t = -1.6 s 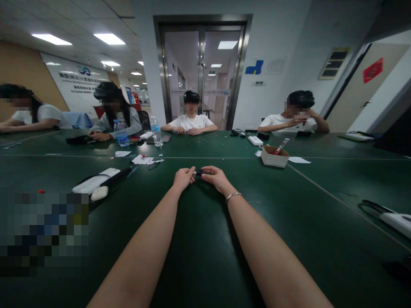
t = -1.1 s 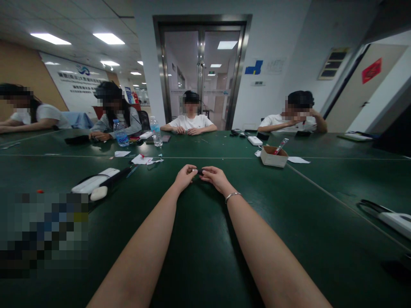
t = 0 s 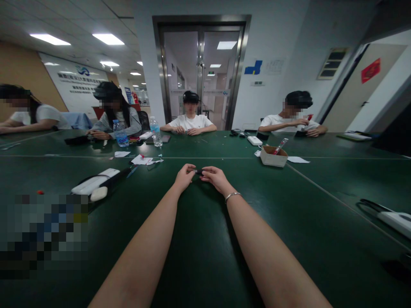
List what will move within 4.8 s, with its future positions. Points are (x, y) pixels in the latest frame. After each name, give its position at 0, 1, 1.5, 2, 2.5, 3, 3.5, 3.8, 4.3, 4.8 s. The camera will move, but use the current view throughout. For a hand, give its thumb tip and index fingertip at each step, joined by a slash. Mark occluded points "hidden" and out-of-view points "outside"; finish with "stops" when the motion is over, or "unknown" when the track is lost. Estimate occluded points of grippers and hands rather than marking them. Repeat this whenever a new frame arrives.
left hand: (195, 169)/(195, 168) (194, 170)/(195, 169) (194, 173)/(195, 169) (194, 173)/(196, 168) (194, 173)/(196, 169) (194, 173)/(195, 168) (194, 173)/(196, 168) (194, 173)/(196, 169) (196, 172)/(198, 172) (196, 168)/(193, 180)
right hand: (201, 173)/(203, 169) (202, 173)/(203, 169) (202, 172)/(203, 169) (200, 175)/(205, 164) (201, 170)/(202, 168) (203, 168)/(203, 168) (202, 172)/(204, 167) (202, 170)/(203, 171) (203, 172)/(201, 171) (198, 182)/(198, 177)

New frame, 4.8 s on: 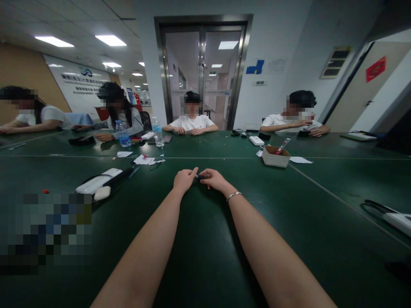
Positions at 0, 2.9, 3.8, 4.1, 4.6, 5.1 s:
right hand: (200, 183)/(199, 177) (204, 182)/(201, 175) (200, 178)/(204, 175) (202, 178)/(203, 174) (207, 175)/(205, 171) (206, 177)/(206, 170)

